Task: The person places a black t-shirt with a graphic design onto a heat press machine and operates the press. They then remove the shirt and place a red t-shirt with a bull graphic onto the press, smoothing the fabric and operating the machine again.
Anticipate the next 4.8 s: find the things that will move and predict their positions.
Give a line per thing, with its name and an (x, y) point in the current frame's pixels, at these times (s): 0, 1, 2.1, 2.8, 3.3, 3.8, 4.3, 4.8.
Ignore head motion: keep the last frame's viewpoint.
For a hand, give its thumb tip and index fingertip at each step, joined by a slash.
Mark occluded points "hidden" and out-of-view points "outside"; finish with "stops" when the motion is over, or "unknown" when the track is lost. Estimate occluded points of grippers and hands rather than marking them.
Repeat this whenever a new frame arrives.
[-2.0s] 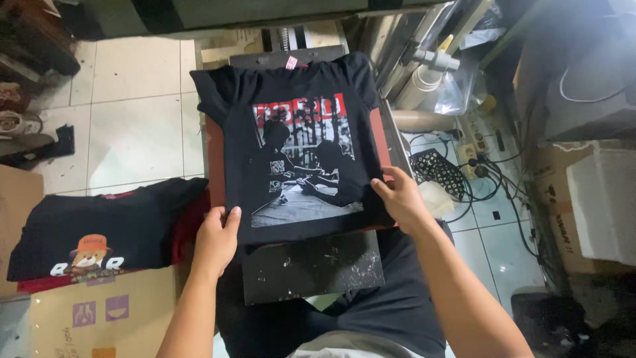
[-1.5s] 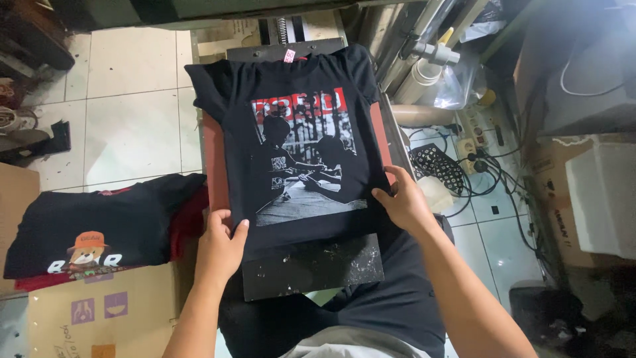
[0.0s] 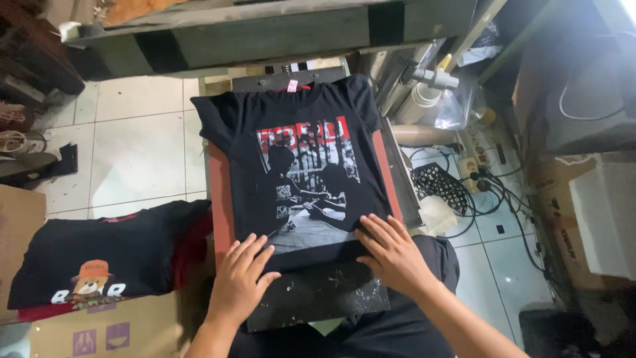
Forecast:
black t-shirt with red and white graphic: (300, 174) (298, 131) (293, 130) (296, 125) (294, 80) hidden hidden hidden
sliding heat press platen with red pad: (303, 187) (298, 141) (293, 133) (294, 131) (273, 36) stops
left hand: (277, 274)/(272, 249) (276, 219)/(267, 195) (259, 209)/(239, 186) (289, 213)/(274, 187) (291, 186)/(277, 163) outside unknown
right hand: (359, 258)/(354, 232) (342, 209)/(346, 184) (343, 194)/(351, 167) (323, 209)/(330, 176) (323, 175)/(324, 152) unknown

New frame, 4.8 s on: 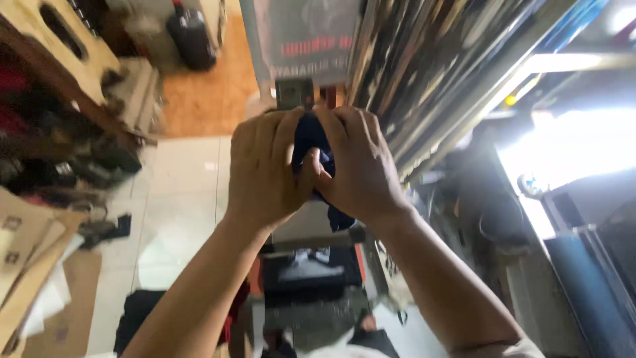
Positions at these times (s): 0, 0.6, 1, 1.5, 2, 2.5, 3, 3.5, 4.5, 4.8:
heat press lever handle wrapped in blue cloth: (311, 144) (322, 271) (321, 274) (322, 273) (321, 272) (321, 271) (321, 272) (316, 188) (317, 131) (319, 120)
left hand: (317, 150)/(302, 109) (315, 302)/(312, 285) (308, 301)/(310, 295) (308, 301)/(310, 296) (305, 298)/(309, 295) (305, 296)/(310, 295) (319, 304)/(311, 287) (306, 198)/(295, 174) (283, 147)/(248, 104) (281, 243)/(275, 228)
right hand: (317, 152)/(317, 105) (328, 302)/(328, 288) (323, 302)/(327, 298) (321, 305)/(326, 297) (324, 301)/(326, 296) (323, 299)/(326, 294) (323, 309)/(327, 292) (325, 194)/(323, 167) (338, 137)/(351, 95) (354, 232)/(351, 224)

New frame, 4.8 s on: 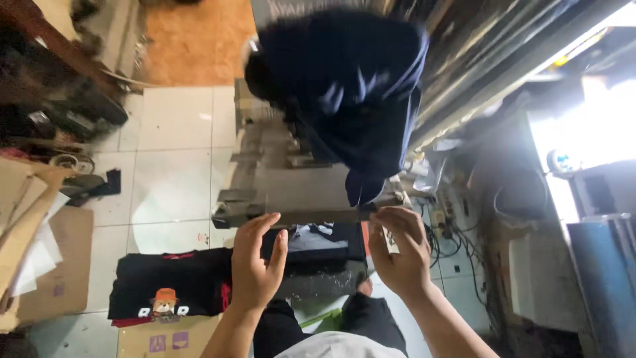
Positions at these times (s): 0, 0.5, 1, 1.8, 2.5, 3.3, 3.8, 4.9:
sliding heat press platen with red pad: (313, 244) (313, 244) (312, 226) (310, 259) (310, 258) (310, 245) stops
left hand: (284, 235)/(277, 217) (303, 239)/(300, 223) (269, 252)/(249, 246) (265, 295)/(261, 296) (267, 301)/(259, 296) (312, 273)/(306, 254) (313, 273)/(305, 254) (303, 272)/(297, 259)
right hand: (375, 226)/(371, 218) (319, 240)/(317, 223) (352, 239)/(365, 241) (356, 275)/(370, 283) (356, 283)/(369, 284) (318, 266)/(325, 246) (324, 274)/(330, 255) (329, 272)/(335, 258)

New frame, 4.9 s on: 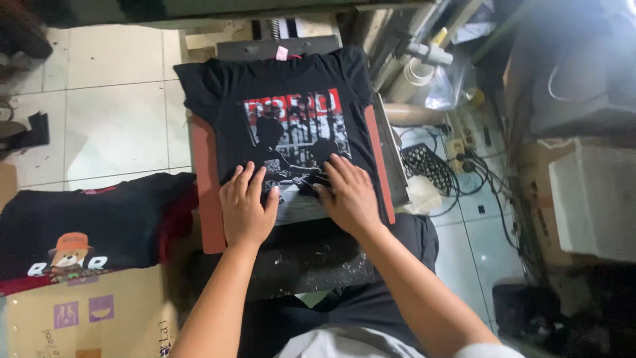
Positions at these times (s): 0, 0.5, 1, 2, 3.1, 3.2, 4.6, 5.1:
black t-shirt with red and white graphic: (288, 144) (294, 150) (279, 150) outside (20, 239) (14, 236) hidden hidden
stack of black and red printed t-shirts: (91, 234) (91, 234) (91, 234) (91, 234) (91, 234) (75, 244) (44, 346) outside
left hand: (276, 189)/(264, 167) (226, 149)/(220, 150) (200, 128)/(200, 121) unknown
right hand: (317, 189)/(325, 164) (367, 135)/(372, 139) (370, 112)/(372, 109) (119, 211)/(106, 207) (125, 244)/(113, 231) (116, 235)/(102, 219) (155, 317)/(150, 281) (155, 301)/(150, 282)

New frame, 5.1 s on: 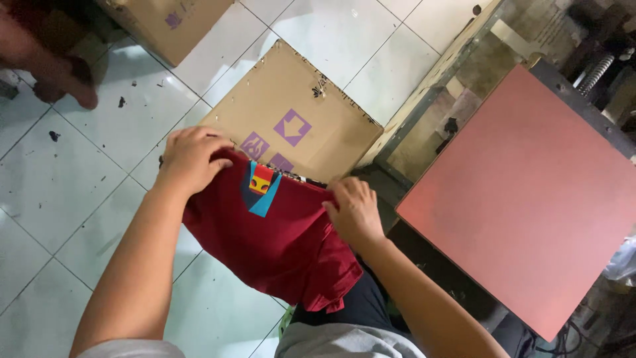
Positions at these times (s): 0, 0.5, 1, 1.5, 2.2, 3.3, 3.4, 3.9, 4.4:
red t-shirt with bull graphic: (270, 227) (272, 228) (288, 260) (635, 272) (529, 219) (534, 220) (542, 221) (530, 222) (596, 279)
left hand: (230, 160)/(230, 145) (216, 163)/(217, 154) (220, 184)/(202, 194) (597, 163)/(587, 153) (454, 199)/(452, 183) (451, 187)/(440, 177) (456, 184)/(447, 177) (460, 202)/(435, 179) (512, 186)/(489, 178)
right hand: (325, 207)/(333, 191) (317, 208)/(323, 203) (380, 298)/(378, 294) outside (561, 310)/(575, 309) (564, 310)/(570, 310) (573, 315)/(579, 313) (559, 308)/(560, 310) outside

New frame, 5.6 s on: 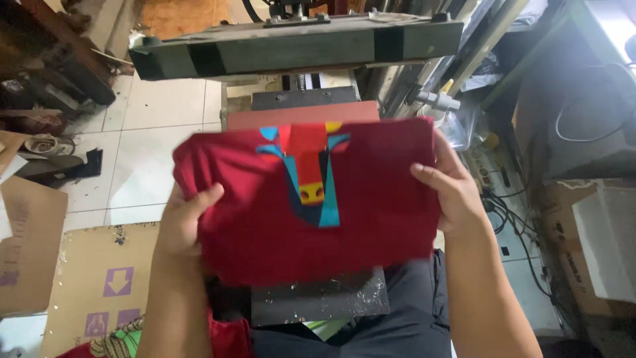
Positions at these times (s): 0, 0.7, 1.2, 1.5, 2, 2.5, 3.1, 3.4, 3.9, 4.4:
red t-shirt with bull graphic: (310, 194) (306, 181) (310, 191) (311, 191) (311, 188) (311, 190) (309, 188) (309, 182) stops
left hand: (225, 187)/(212, 159) (238, 214)/(235, 220) (245, 246)/(235, 257) (247, 251)/(235, 263) (244, 258)/(230, 262) (246, 269)/(231, 268) (245, 272)/(222, 269) (302, 218)/(290, 199) (313, 221)/(299, 193) (306, 221)/(293, 192)
right hand: (406, 167)/(418, 119) (378, 211)/(381, 207) (390, 243)/(402, 241) (393, 248)/(404, 250) (399, 245)/(414, 262) (404, 238)/(412, 248) (403, 236)/(413, 242) (327, 220)/(334, 191) (322, 206)/(336, 177) (333, 182)/(348, 159)

